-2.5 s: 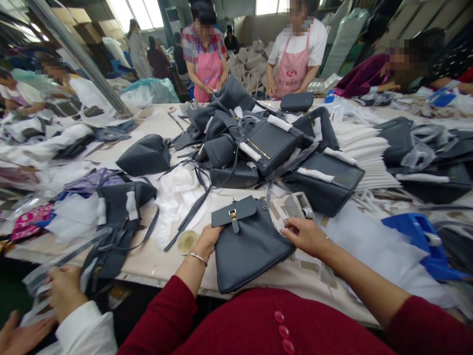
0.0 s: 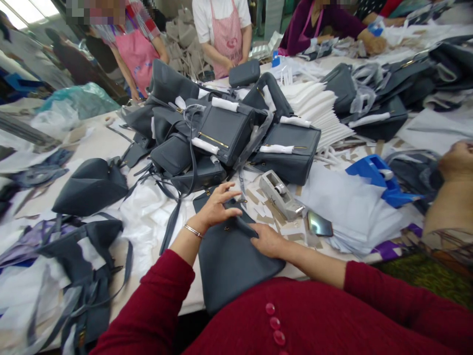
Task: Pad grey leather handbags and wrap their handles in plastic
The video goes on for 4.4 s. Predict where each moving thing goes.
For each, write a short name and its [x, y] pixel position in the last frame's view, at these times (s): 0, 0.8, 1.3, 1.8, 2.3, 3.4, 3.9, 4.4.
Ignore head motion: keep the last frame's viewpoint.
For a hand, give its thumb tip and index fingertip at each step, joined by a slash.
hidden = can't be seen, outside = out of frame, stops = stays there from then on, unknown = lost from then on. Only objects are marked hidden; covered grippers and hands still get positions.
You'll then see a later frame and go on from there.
grey leather handbag with flap and gold clasp: [233, 252] [233, 247] [236, 250] [235, 245] [233, 246] [235, 238] [237, 231] [235, 230]
thin white padding sheet: hidden hidden hidden hidden hidden [351, 200] [349, 196] [341, 187]
left hand: [240, 212]/[241, 197] [243, 212]/[239, 209] [241, 204]/[234, 196] [238, 238]/[228, 218] [235, 242]/[229, 222] [253, 233]/[252, 216] stops
right hand: [254, 239]/[241, 230] [250, 238]/[247, 235] [234, 217]/[235, 216] [229, 216]/[230, 218] [237, 221]/[240, 209] [300, 218]/[294, 214] [324, 201]/[321, 202] [356, 187]/[350, 184]

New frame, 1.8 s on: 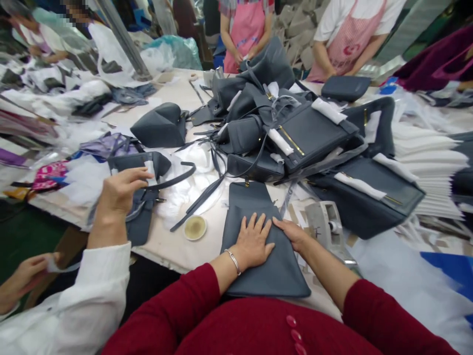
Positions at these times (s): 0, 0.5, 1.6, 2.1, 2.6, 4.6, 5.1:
grey leather handbag with flap and gold clasp: [262, 248] [259, 247] [264, 242] [268, 236] [267, 234] [265, 252] [266, 246]
thin white padding sheet: hidden hidden [445, 295] [436, 287] [445, 274] [267, 224] [265, 228]
left hand: [275, 245]/[272, 221] [271, 247]/[270, 225] [287, 249]/[293, 232] [285, 247]/[290, 230] [285, 247]/[290, 230] [282, 254]/[284, 240] [284, 279]/[284, 280]
right hand: [272, 219]/[269, 221] [275, 228]/[281, 218] [356, 270]/[348, 261] [387, 269]/[380, 267] [470, 288]/[458, 278] [260, 230]/[261, 231] [255, 233]/[253, 216]

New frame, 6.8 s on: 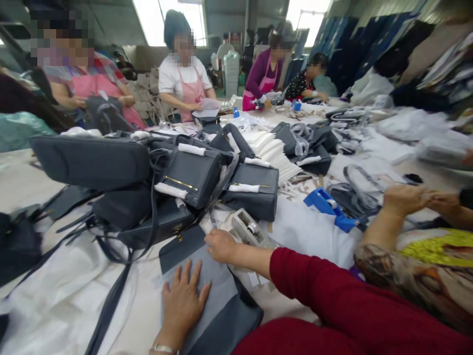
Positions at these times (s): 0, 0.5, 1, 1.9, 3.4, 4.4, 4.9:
grey leather handbag with flap and gold clasp: [207, 301] [207, 301] [207, 301] [207, 301] [206, 328] stops
thin white padding sheet: [200, 291] [202, 273] [199, 283] [194, 307] [195, 311] [184, 349] [184, 349]
narrow white padding strip: hidden [287, 189] [287, 186] [177, 274] [157, 291] hidden hidden
right hand: [208, 249]/[207, 245] [290, 191]/[287, 192] [291, 193]/[287, 192] [193, 265]/[192, 266] [174, 280]/[177, 278] [201, 309]/[199, 312] [209, 314]/[198, 312]

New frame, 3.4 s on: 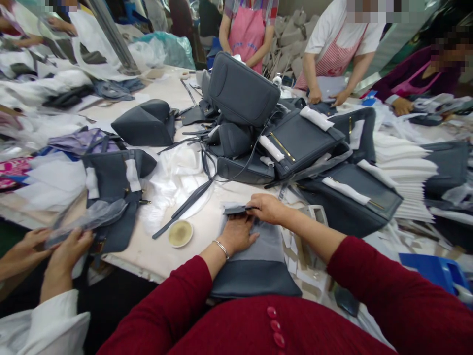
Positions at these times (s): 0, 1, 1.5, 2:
thin white padding sheet: [256, 243] [244, 257] [244, 257] [258, 256]
left hand: [258, 235]/[256, 217] [232, 248]/[225, 218] [238, 240]/[225, 215] [241, 232]/[236, 237]
right hand: [249, 212]/[249, 212] [255, 245]/[251, 245] [259, 253]/[251, 244] [275, 239]/[275, 235]

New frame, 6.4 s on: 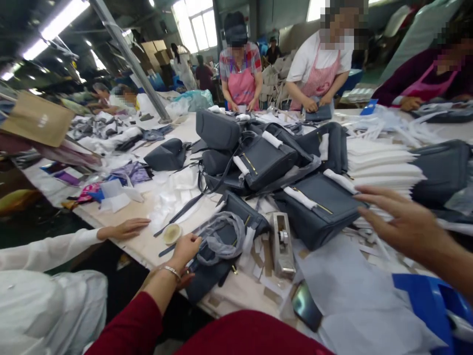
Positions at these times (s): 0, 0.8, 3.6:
grey leather handbag with gold zipper: [222, 247] [208, 248] [205, 264]
grey strap in plastic sleeve: [220, 237] [209, 233] [203, 202]
left hand: [200, 238]/[199, 243] [183, 253]/[185, 257] [184, 218]/[198, 226]
right hand: [370, 213]/[362, 201] [231, 208]/[235, 207] [234, 219]/[232, 222]

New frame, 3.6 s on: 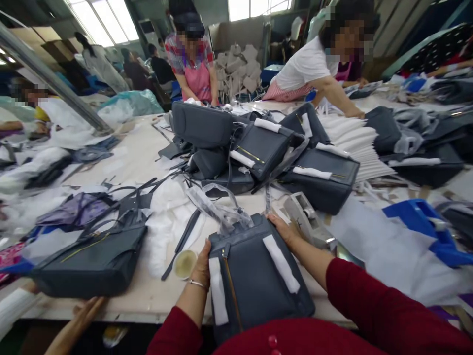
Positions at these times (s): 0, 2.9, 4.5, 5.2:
grey leather handbag with gold zipper: [255, 276] [273, 280] stops
grey strap in plastic sleeve: [222, 209] [263, 238] [398, 190] [266, 197]
left hand: [210, 236]/[223, 239] [282, 227]/[281, 227] unknown
right hand: [268, 213]/[261, 218] [287, 280]/[281, 279] outside [292, 216]/[288, 224]

